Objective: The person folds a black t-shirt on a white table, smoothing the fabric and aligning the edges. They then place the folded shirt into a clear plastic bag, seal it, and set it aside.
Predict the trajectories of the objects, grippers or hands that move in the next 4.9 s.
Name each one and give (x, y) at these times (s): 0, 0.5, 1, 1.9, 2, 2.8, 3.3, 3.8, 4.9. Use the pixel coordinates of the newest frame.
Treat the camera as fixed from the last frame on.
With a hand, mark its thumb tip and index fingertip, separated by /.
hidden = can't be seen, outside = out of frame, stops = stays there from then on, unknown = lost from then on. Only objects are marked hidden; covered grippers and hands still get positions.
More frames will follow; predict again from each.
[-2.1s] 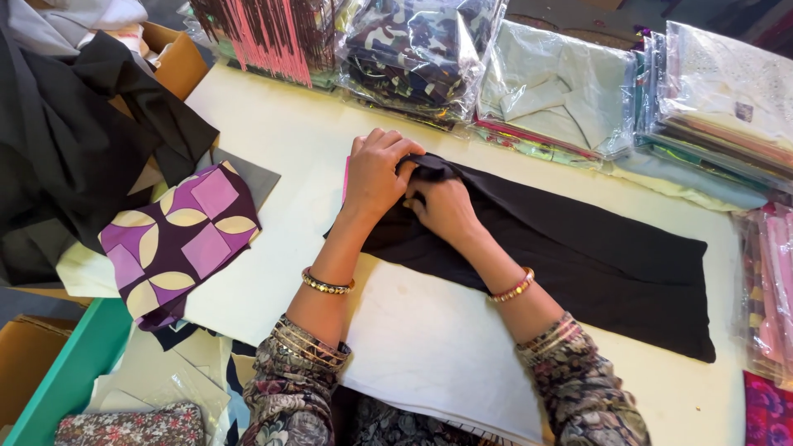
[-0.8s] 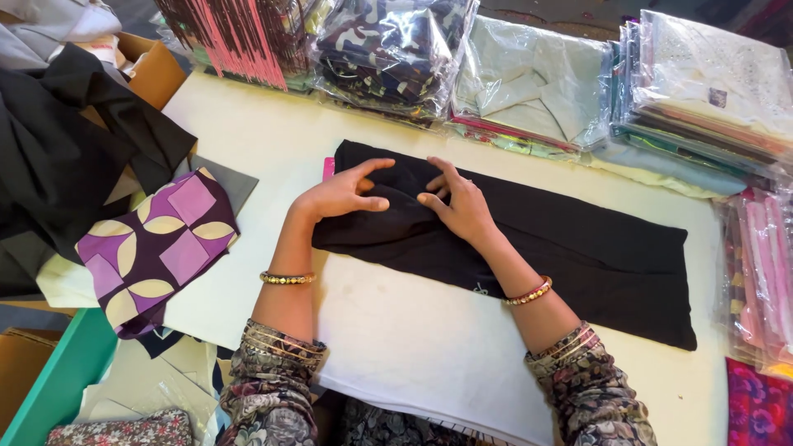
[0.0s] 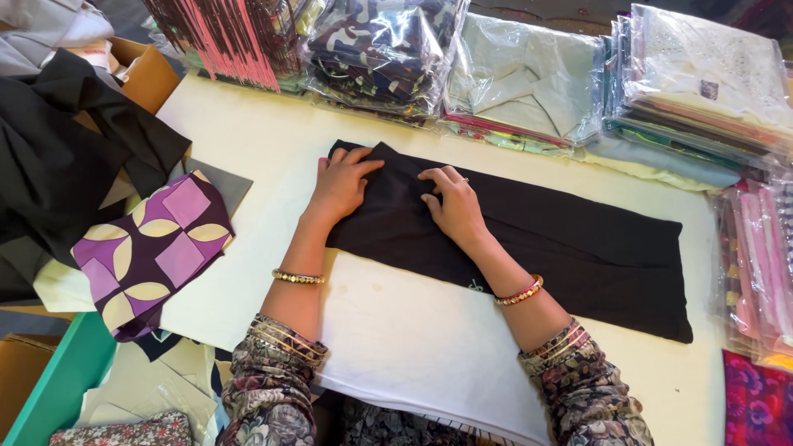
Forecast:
black t-shirt with pink tag: (506, 238) (505, 240) (492, 235) (494, 238) (495, 238) (496, 240) (490, 240) (490, 236) (477, 236)
left hand: (363, 184)/(381, 162) (358, 197)/(348, 154) (320, 241)/(333, 197) (410, 226)/(414, 186) (409, 227)/(414, 186) (322, 249)/(318, 204) (316, 255)/(325, 223) (391, 248)/(404, 212) (416, 201)/(429, 172)
right hand: (426, 198)/(423, 174) (419, 204)/(423, 175) (478, 293)/(477, 257) (515, 295)/(510, 252) (516, 299)/(512, 254) (526, 314)/(522, 298) (551, 312)/(533, 303) (423, 329)/(414, 270) (588, 285)/(613, 241)

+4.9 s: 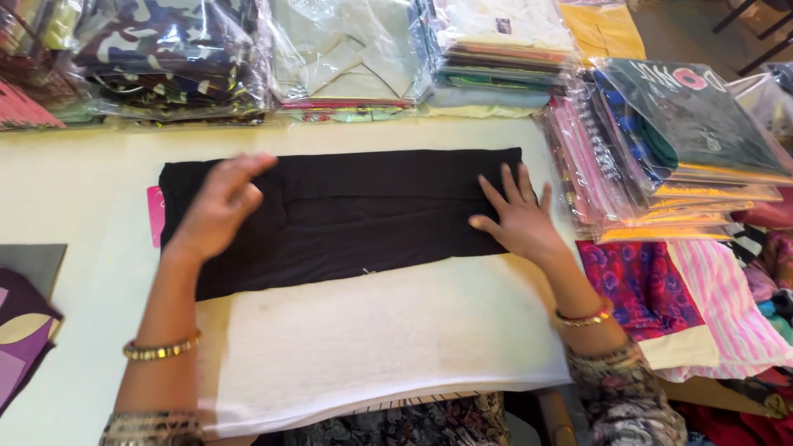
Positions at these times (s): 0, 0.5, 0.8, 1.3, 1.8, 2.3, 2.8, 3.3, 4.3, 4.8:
black t-shirt with pink tag: (353, 217) (353, 217) (353, 217) (358, 217) (353, 218) (351, 220) (354, 216) (351, 216) (326, 215) (323, 219)
left hand: (269, 201)/(273, 166) (267, 193)/(251, 158) (269, 193)/(254, 160) (353, 205)/(353, 179) (446, 198)/(453, 172) (447, 195)/(448, 193) (473, 201)/(475, 198) (474, 178)/(487, 172) (413, 157)/(422, 148) (486, 223)/(486, 211)
right hand: (461, 224)/(470, 178) (361, 200)/(360, 157) (489, 162)/(499, 135) (506, 157)/(523, 127) (497, 164)/(497, 146) (475, 173)/(484, 142) (514, 174)/(534, 137) (503, 182)/(520, 166) (427, 186)/(430, 153) (462, 168)/(468, 146)

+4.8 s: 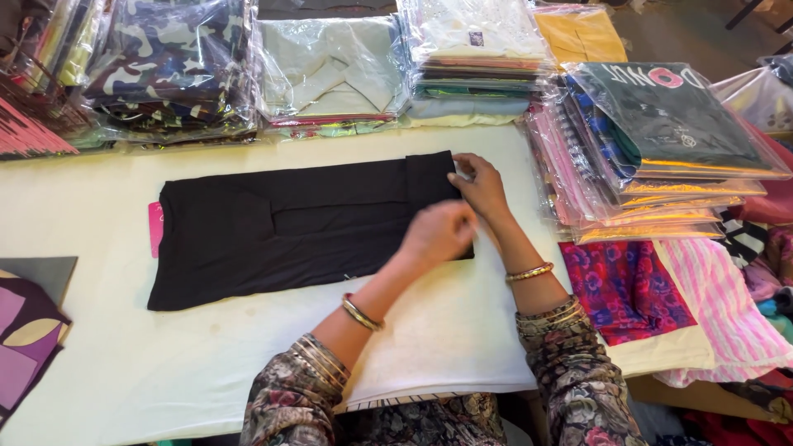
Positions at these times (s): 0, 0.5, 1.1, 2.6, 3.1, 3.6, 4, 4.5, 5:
black t-shirt with pink tag: (312, 228) (306, 226) (237, 244) (377, 167) (407, 218) (408, 215) (406, 210) (409, 216) (409, 219)
left hand: (470, 227)/(470, 215) (457, 239)/(470, 231) (182, 288)/(200, 268) (294, 139)/(291, 120) (332, 281)/(353, 270) (349, 144)/(347, 137) (345, 142)/(339, 127) (396, 181)/(393, 153) (388, 186)/(378, 156)
right hand: (449, 175)/(454, 153) (458, 176)/(430, 164) (210, 175)/(201, 163) (472, 120)/(477, 100) (482, 283)/(475, 274) (462, 140)/(460, 137) (458, 138)/(464, 127) (422, 174)/(419, 148) (431, 181)/(436, 145)

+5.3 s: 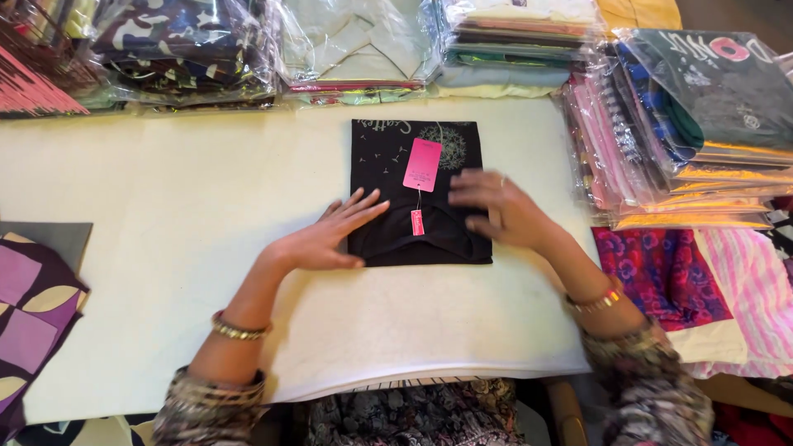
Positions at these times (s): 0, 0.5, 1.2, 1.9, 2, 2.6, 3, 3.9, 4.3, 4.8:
left hand: (365, 261)/(386, 202) (346, 252)/(385, 222) (364, 246)/(385, 222) (365, 267)/(383, 244) (360, 263)/(373, 242) (414, 171)/(412, 136) (409, 160)/(394, 124) (378, 133)/(362, 98) (365, 129)/(336, 85) (382, 200)/(380, 151)
right hand: (470, 221)/(454, 192) (478, 266)/(454, 234) (482, 259)/(456, 231) (491, 254)/(468, 234) (485, 259)/(466, 232) (414, 178)/(414, 135) (441, 155)/(455, 119) (456, 144)/(467, 108) (453, 144)/(472, 97) (461, 201)/(456, 153)

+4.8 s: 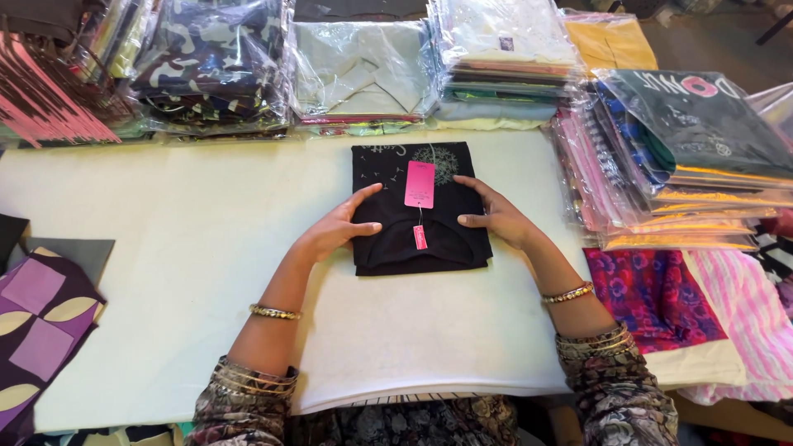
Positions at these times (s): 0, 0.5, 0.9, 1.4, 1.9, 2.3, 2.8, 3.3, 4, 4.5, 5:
clear plastic bag: hidden hidden hidden hidden hidden outside outside outside outside outside (306, 185)
left hand: (383, 226)/(381, 181) (384, 227)/(389, 203) (379, 218)/(383, 193) (384, 225)/(381, 196) (72, 408)/(75, 410) outside outside outside outside outside (391, 232)/(390, 225)
right hand: (457, 225)/(451, 182) (471, 224)/(458, 190) (469, 209)/(460, 187) (467, 213)/(466, 191) (471, 201)/(474, 178) (418, 190)/(413, 180) (415, 203)/(408, 195) (415, 207)/(408, 201) (418, 206)/(414, 203) (416, 208)/(409, 205) (411, 221)/(410, 175)

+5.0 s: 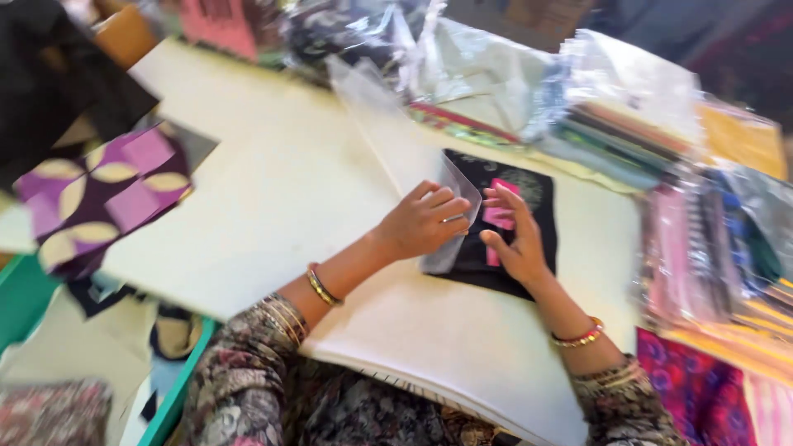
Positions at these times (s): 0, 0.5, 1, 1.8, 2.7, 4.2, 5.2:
black t-shirt with pink tag: (496, 225) (496, 225) (496, 225) (496, 225) (495, 229) (526, 240) (522, 242)
clear plastic bag: (403, 161) (462, 200) (391, 193) (393, 181) (350, 181) (350, 181) (361, 175)
left hand: (459, 234)/(461, 227) (450, 212)/(444, 209) (330, 154)/(328, 122) (404, 241)/(407, 182) (390, 211)/(406, 181) (504, 237)/(521, 237) (423, 197)/(430, 182)
right hand: (480, 231)/(498, 190) (481, 237)/(496, 194) (481, 234)/(477, 216) (463, 246)/(468, 240) (535, 229)/(567, 193) (531, 234)/(550, 198) (519, 251)/(520, 210)

